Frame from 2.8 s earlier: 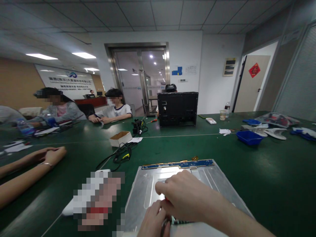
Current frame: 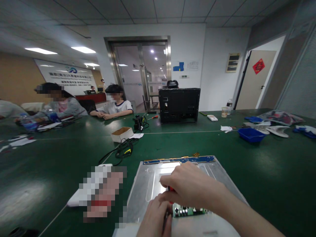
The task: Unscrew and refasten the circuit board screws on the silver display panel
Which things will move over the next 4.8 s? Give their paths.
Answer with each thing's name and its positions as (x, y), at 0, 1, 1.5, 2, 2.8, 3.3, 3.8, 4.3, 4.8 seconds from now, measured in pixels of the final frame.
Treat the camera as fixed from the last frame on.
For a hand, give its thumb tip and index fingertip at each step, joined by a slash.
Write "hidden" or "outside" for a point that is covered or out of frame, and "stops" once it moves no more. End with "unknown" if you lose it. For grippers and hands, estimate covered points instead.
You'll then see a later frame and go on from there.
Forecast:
right hand: (161, 198)/(170, 192) (171, 203)/(161, 190) (172, 201)/(163, 192) (167, 197)/(168, 193) (168, 205)/(163, 191) (169, 205)/(167, 193) (171, 205)/(165, 193) (171, 202)/(164, 188) (172, 203)/(165, 189)

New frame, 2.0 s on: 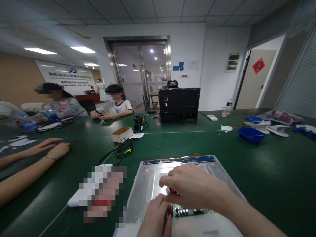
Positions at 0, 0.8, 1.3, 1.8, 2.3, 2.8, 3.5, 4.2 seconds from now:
right hand: (167, 197)/(168, 192) (169, 205)/(163, 191) (169, 205)/(167, 193) (171, 205)/(166, 193) (171, 202)/(164, 188) (172, 203)/(165, 189) (164, 200)/(169, 188) (171, 198)/(169, 190)

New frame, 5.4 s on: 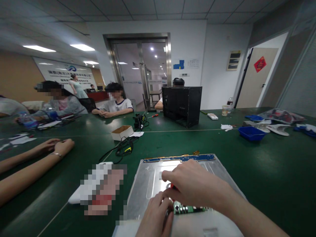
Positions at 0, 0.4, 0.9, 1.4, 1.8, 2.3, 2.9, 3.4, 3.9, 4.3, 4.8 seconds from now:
right hand: (165, 193)/(168, 185) (165, 195)/(166, 182) (170, 191)/(164, 182) (171, 190)/(166, 185) (171, 191)/(168, 186) (167, 195)/(165, 184) (172, 191)/(164, 183) (173, 189)/(164, 182) (172, 189)/(164, 183) (171, 190)/(164, 182) (173, 191)/(164, 182)

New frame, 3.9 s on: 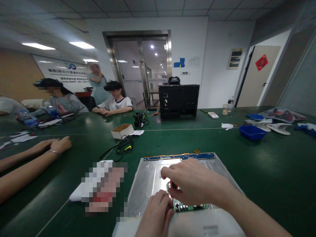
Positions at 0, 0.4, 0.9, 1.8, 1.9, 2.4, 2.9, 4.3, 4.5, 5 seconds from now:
orange and black screwdriver: (173, 185) (173, 185) (174, 186) (177, 181) (178, 179) (203, 151) (209, 156) (214, 158) (220, 157) (222, 161)
left hand: (168, 211)/(173, 208) (168, 210)/(173, 209) (169, 210)/(175, 208) (168, 214)/(174, 211) (168, 214)/(174, 210) (165, 198)/(166, 193) (170, 172)/(173, 171) (206, 209)/(203, 206) (207, 211)/(204, 209) (204, 209)/(203, 209)
right hand: (173, 187)/(164, 181) (171, 188)/(164, 180) (173, 189)/(164, 180) (175, 186)/(167, 177) (176, 184)/(169, 174) (202, 153)/(211, 152) (208, 156)/(212, 157) (212, 161)/(217, 159) (218, 157)/(222, 156) (220, 141)/(218, 152)

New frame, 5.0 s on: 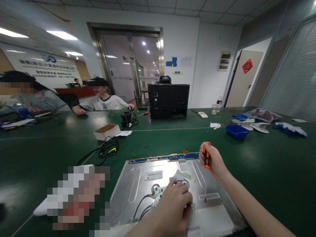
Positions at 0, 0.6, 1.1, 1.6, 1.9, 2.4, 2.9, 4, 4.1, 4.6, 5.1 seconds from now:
orange and black screwdriver: (206, 162) (202, 172) (202, 178) (200, 181) (200, 182) (196, 183) (198, 184) (198, 184) (197, 184) (199, 184) (197, 184)
left hand: (189, 211)/(187, 211) (188, 211)/(189, 211) (188, 215)/(188, 213) (188, 214)/(188, 212) (188, 213)/(188, 213) (189, 211)/(192, 210) (188, 214)/(193, 208) (188, 212)/(192, 208) (188, 213)/(191, 210) (188, 213)/(193, 209) (188, 213)/(189, 212)
right hand: (204, 142)/(203, 153) (200, 152)/(201, 163) (200, 164)/(201, 173) (197, 171)/(198, 177) (194, 175)/(195, 173) (194, 184)/(190, 168) (195, 181)/(191, 169) (193, 181)/(191, 173) (193, 183)/(191, 171) (197, 181)/(193, 171) (196, 185)/(191, 172)

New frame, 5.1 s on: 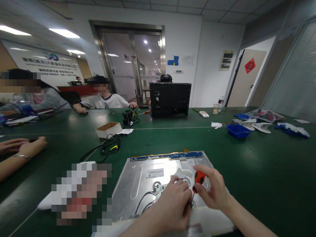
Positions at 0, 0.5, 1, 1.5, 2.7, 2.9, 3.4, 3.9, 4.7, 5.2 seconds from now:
left hand: (188, 210)/(190, 209) (189, 210)/(193, 206) (189, 211)/(190, 208) (189, 211)/(192, 207) (189, 210)/(193, 206) (190, 210)/(191, 208) (190, 210)/(191, 207) (189, 211)/(194, 204) stops

